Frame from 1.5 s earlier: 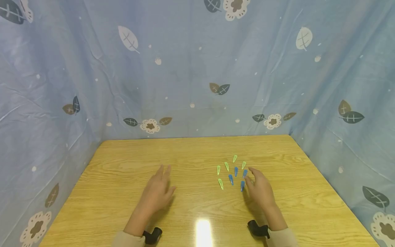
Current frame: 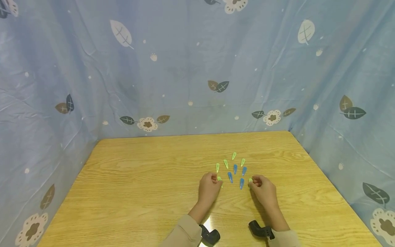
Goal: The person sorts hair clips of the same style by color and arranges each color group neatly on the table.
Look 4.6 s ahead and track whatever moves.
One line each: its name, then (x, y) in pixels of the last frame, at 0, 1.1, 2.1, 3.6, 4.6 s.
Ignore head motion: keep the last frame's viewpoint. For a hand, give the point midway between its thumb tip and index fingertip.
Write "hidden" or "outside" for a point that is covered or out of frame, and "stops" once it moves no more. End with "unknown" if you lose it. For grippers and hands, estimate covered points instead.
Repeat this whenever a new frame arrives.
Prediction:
green snap hair clip: (219, 179) (218, 178) (202, 172) (178, 163) (178, 165)
left hand: (221, 180) (220, 180) (204, 172) (179, 163) (180, 165)
right hand: (253, 182) (251, 182) (252, 180) (252, 180) (248, 176)

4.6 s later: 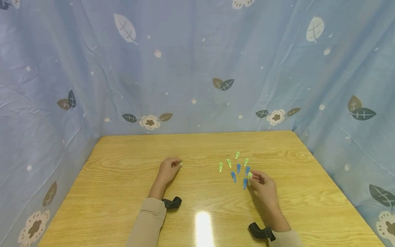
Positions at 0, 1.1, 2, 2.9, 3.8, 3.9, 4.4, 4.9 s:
green snap hair clip: (249, 177) (191, 165) (184, 162) stops
right hand: (251, 177) (192, 165) (185, 163) (186, 162) (208, 163) (213, 163) (223, 166) (223, 166)

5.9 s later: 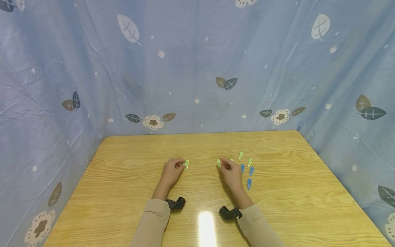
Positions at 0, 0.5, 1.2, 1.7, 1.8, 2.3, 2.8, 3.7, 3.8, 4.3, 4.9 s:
green snap hair clip: (218, 163) (207, 165) (193, 163) stops
right hand: (221, 164) (210, 166) (195, 164) (193, 164) (193, 163) (192, 164) (194, 164) (237, 162) (241, 162) (258, 162) (253, 161)

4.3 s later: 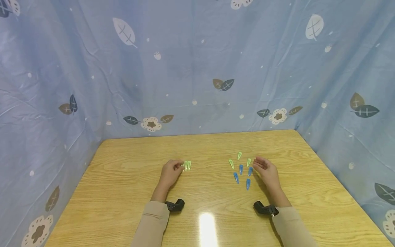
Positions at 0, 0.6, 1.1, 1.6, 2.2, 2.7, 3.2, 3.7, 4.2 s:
green snap hair clip: (249, 162) (249, 162) (248, 160) (250, 159) (251, 158) (244, 154) (218, 158) (198, 164) (193, 163)
right hand: (256, 162) (252, 161) (251, 161) (253, 159) (254, 158) (246, 155) (220, 159) (200, 164) (195, 164)

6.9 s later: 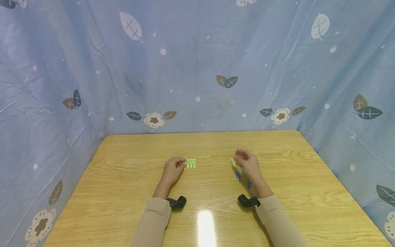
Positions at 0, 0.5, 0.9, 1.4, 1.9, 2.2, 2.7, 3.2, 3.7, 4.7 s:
green snap hair clip: (241, 154) (241, 154) (241, 154) (241, 153) (240, 153) (240, 151) (236, 149) (223, 152) (206, 158) (199, 160)
right hand: (237, 154) (247, 153) (245, 154) (244, 155) (244, 155) (244, 152) (238, 149) (225, 154) (208, 159) (200, 162)

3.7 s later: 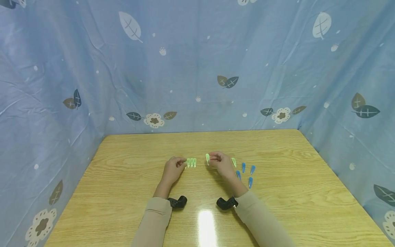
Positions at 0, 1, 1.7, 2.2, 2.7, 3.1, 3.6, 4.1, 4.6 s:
green snap hair clip: (207, 158) (200, 160) stops
right hand: (210, 159) (201, 162) (201, 162) (200, 162) (211, 159) (227, 157) (237, 158) (236, 161) (234, 161)

